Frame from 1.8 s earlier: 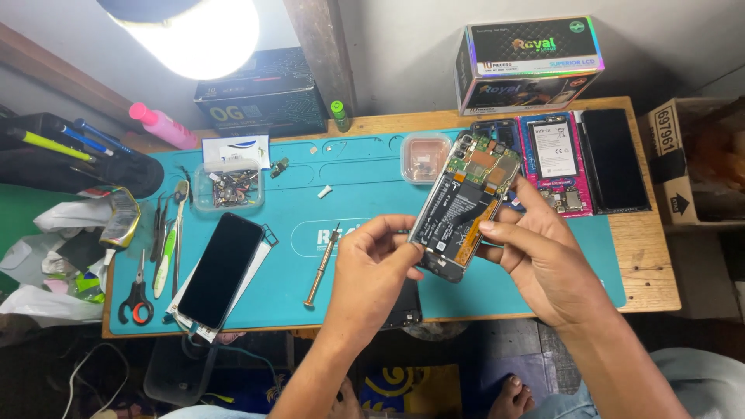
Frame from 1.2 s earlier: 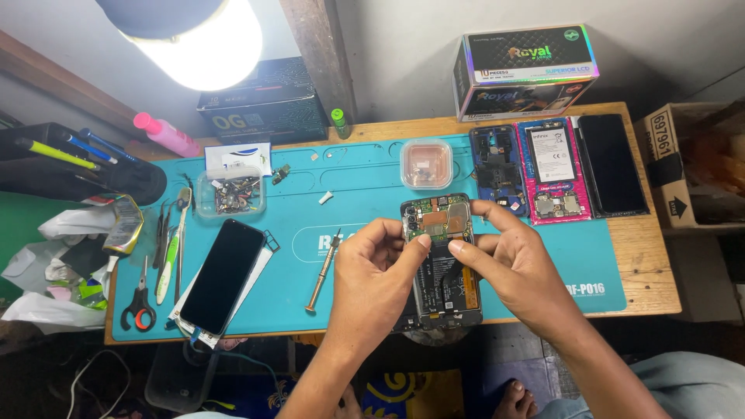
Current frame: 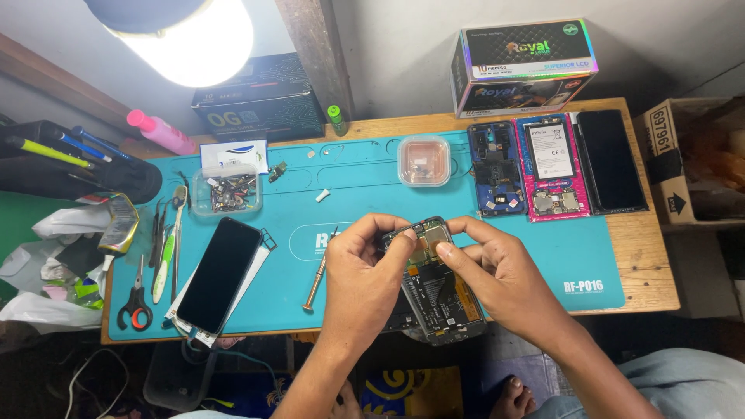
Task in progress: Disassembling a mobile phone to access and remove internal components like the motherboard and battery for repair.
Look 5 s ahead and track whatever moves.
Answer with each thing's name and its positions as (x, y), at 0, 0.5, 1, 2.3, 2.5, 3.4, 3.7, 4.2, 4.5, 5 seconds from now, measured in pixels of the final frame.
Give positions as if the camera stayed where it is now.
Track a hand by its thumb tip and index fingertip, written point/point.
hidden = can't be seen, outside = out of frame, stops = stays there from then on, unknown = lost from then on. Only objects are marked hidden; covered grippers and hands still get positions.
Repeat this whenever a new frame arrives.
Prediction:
opened phone chassis with battery: (435, 280) (439, 291) (438, 271) (425, 230) (425, 231) (433, 226) (433, 229) (447, 232) (433, 253) (433, 259)
green phone motherboard: (425, 241) (422, 248) (424, 228) (431, 203) (431, 202) (438, 200) (440, 200) (450, 190) (425, 207) (423, 215)
left hand: (410, 231)/(417, 236) (415, 234)/(421, 239) (399, 219)/(396, 210) (430, 236)/(431, 234) (431, 235)/(433, 234) (434, 235)/(436, 231) (432, 233)/(435, 225) (411, 223)/(416, 221) (436, 233)/(435, 225) (433, 237)/(432, 235)
right hand: (440, 245)/(421, 244) (435, 251)/(421, 254) (441, 258)/(430, 217) (431, 254)/(444, 224) (432, 254)/(443, 226) (441, 249)/(458, 213) (444, 243)/(457, 206) (463, 227)/(469, 186) (442, 247)/(440, 195) (439, 256)/(432, 208)

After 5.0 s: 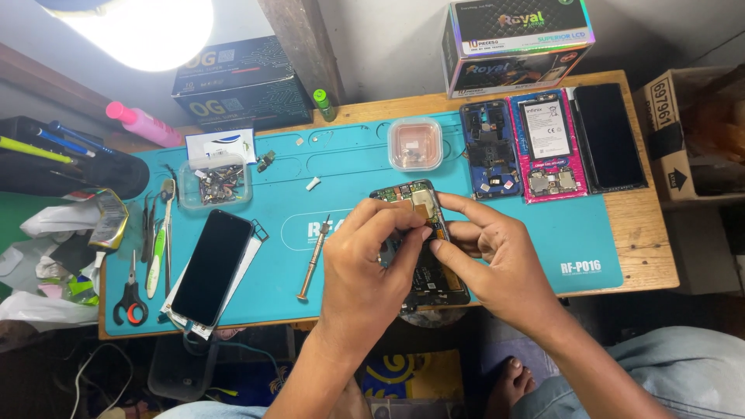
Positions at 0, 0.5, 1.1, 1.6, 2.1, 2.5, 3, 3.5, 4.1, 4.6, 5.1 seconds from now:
opened phone chassis with battery: (424, 247) (426, 248) (429, 252) (430, 252) (429, 248) (430, 243) (443, 229) (436, 238) (438, 239) (441, 241) (437, 251)
green phone motherboard: (412, 203) (413, 203) (413, 209) (416, 208) (414, 205) (414, 200) (446, 187) (432, 197) (431, 199) (427, 204) (417, 214)
left hand: (423, 225)/(421, 223) (427, 229)/(426, 221) (424, 232)/(425, 231) (426, 231)/(427, 230) (426, 230)/(425, 222) (428, 238)/(429, 240) (403, 218)/(408, 216) (416, 220)/(415, 215) (412, 229)/(411, 233) (403, 212)/(402, 200) (399, 213)/(401, 199)
right hand: (431, 243)/(422, 194) (433, 241)/(419, 192) (433, 247)/(419, 203) (436, 248)/(422, 200) (435, 243)/(423, 198) (445, 231)/(434, 189) (442, 223)/(448, 187) (435, 231)/(445, 197) (438, 232)/(443, 199) (432, 238)/(437, 199) (424, 249)/(416, 194)

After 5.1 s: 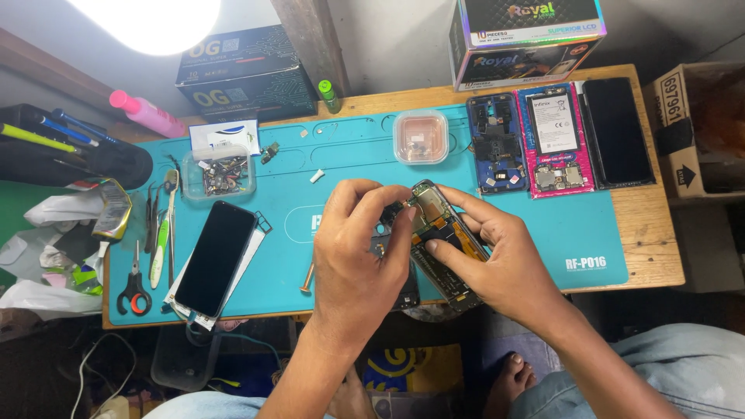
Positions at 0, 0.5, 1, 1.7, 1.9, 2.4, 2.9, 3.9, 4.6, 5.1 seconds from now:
opened phone chassis with battery: (442, 244) (443, 245) (444, 247) (445, 247) (442, 250) (438, 255) (440, 253) (442, 259) (466, 224) (474, 216)
green phone motherboard: (423, 207) (421, 209) (422, 213) (422, 214) (416, 221) (412, 236) (415, 236) (419, 226) (418, 217) (432, 207)
left hand: (405, 206)/(407, 192) (408, 209)/(412, 191) (410, 210)/(411, 197) (405, 210)/(412, 195) (398, 221)/(404, 207) (407, 222)/(403, 227) (410, 219)/(407, 228) (418, 227)/(426, 215) (429, 245)/(408, 241) (426, 235)/(424, 248)
right hand: (429, 243)/(422, 187) (427, 246)/(422, 184) (434, 250)/(420, 188) (436, 249)/(422, 186) (433, 256)/(415, 194) (431, 266)/(411, 212) (434, 258)/(416, 224) (436, 228)/(417, 205) (476, 190)/(453, 171) (491, 183)/(482, 156)

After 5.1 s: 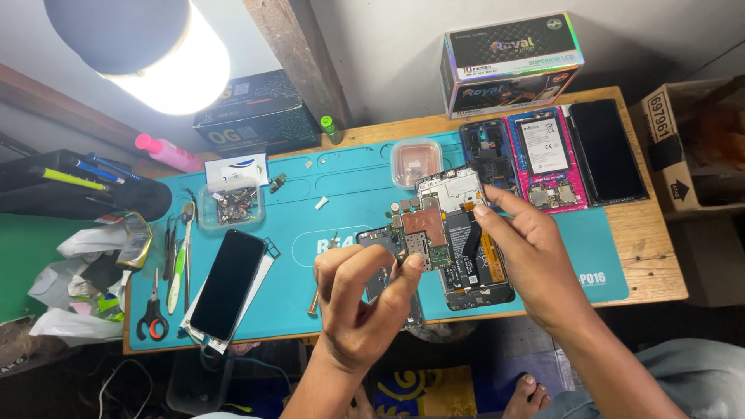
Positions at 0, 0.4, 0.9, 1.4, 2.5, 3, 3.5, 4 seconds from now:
opened phone chassis with battery: (466, 239) (460, 232) (453, 233) (469, 222) (462, 220) (457, 223) (465, 220) (465, 219)
green phone motherboard: (421, 233) (402, 219) (432, 241) (437, 215) (438, 225) (434, 229) (431, 225) (430, 221)
left hand: (417, 258)/(414, 271) (399, 240)/(395, 238) (403, 247)/(417, 238) (407, 230)/(416, 235) (403, 232)/(410, 219) (391, 233)/(398, 228) (407, 240)/(401, 224) (407, 237)/(386, 219)
right hand: (478, 207)/(471, 182) (472, 208)/(464, 172) (458, 225)/(453, 241) (472, 217)/(474, 223) (466, 219)/(460, 234) (475, 216)/(460, 230) (461, 227)/(455, 230) (461, 229)/(455, 227)

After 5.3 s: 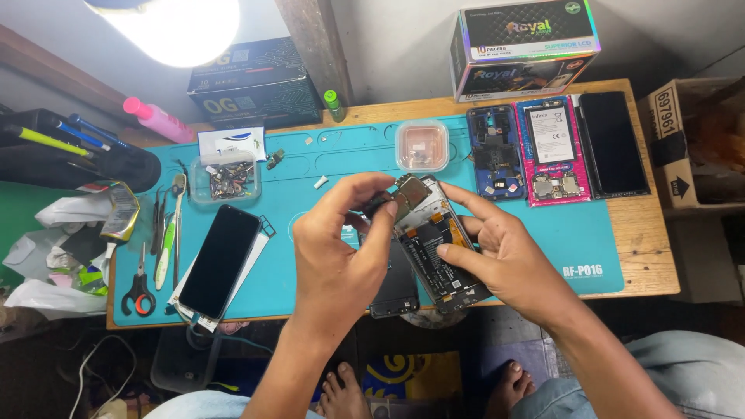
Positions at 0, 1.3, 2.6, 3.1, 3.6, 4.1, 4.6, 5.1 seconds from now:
green phone motherboard: (404, 198) (412, 212) (414, 212) (427, 198) (425, 198) (417, 207) (401, 192) (420, 206)
left hand: (389, 203)/(394, 187) (396, 211)/(405, 198) (403, 211)/(409, 193) (392, 206)/(392, 185) (397, 208)/(396, 180) (400, 203)/(400, 204) (382, 193)/(381, 191) (401, 200)/(400, 198)
right hand: (437, 246)/(430, 182) (436, 256)/(427, 188) (433, 256)/(424, 184) (445, 241)/(447, 169) (444, 243)/(446, 170) (433, 251)/(429, 180) (441, 243)/(443, 167) (438, 251)/(435, 173)

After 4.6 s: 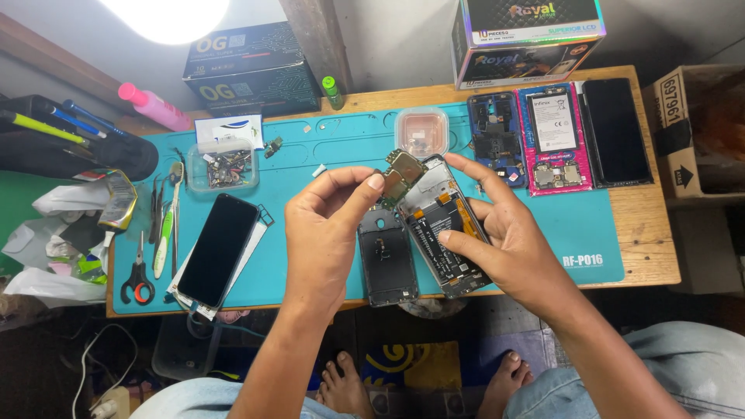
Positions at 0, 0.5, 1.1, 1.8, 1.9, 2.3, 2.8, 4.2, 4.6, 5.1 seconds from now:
opened phone chassis with battery: (443, 227) (441, 232) (449, 224) (483, 192) (480, 189) (462, 189) (439, 203) (450, 195) (462, 186) (452, 199)
green phone motherboard: (398, 179) (418, 194) (403, 183) (381, 219) (379, 217) (386, 210) (386, 210) (386, 210) (386, 210) hidden
left hand: (379, 180)/(378, 178) (398, 188)/(397, 186) (385, 181)/(382, 179) (363, 210)/(368, 217) (358, 209)/(365, 216) (384, 188)/(384, 177) (421, 202)/(424, 182) (416, 231)/(442, 219) (424, 267)/(473, 236) (404, 213)/(425, 197)
right hand: (439, 232)/(442, 154) (436, 240)/(434, 160) (446, 224)/(451, 167) (513, 172)/(495, 156) (522, 164)/(492, 144) (498, 179)/(483, 151) (469, 191)/(429, 183) (451, 246)/(445, 167) (471, 210)/(459, 158) (434, 260)/(441, 208)

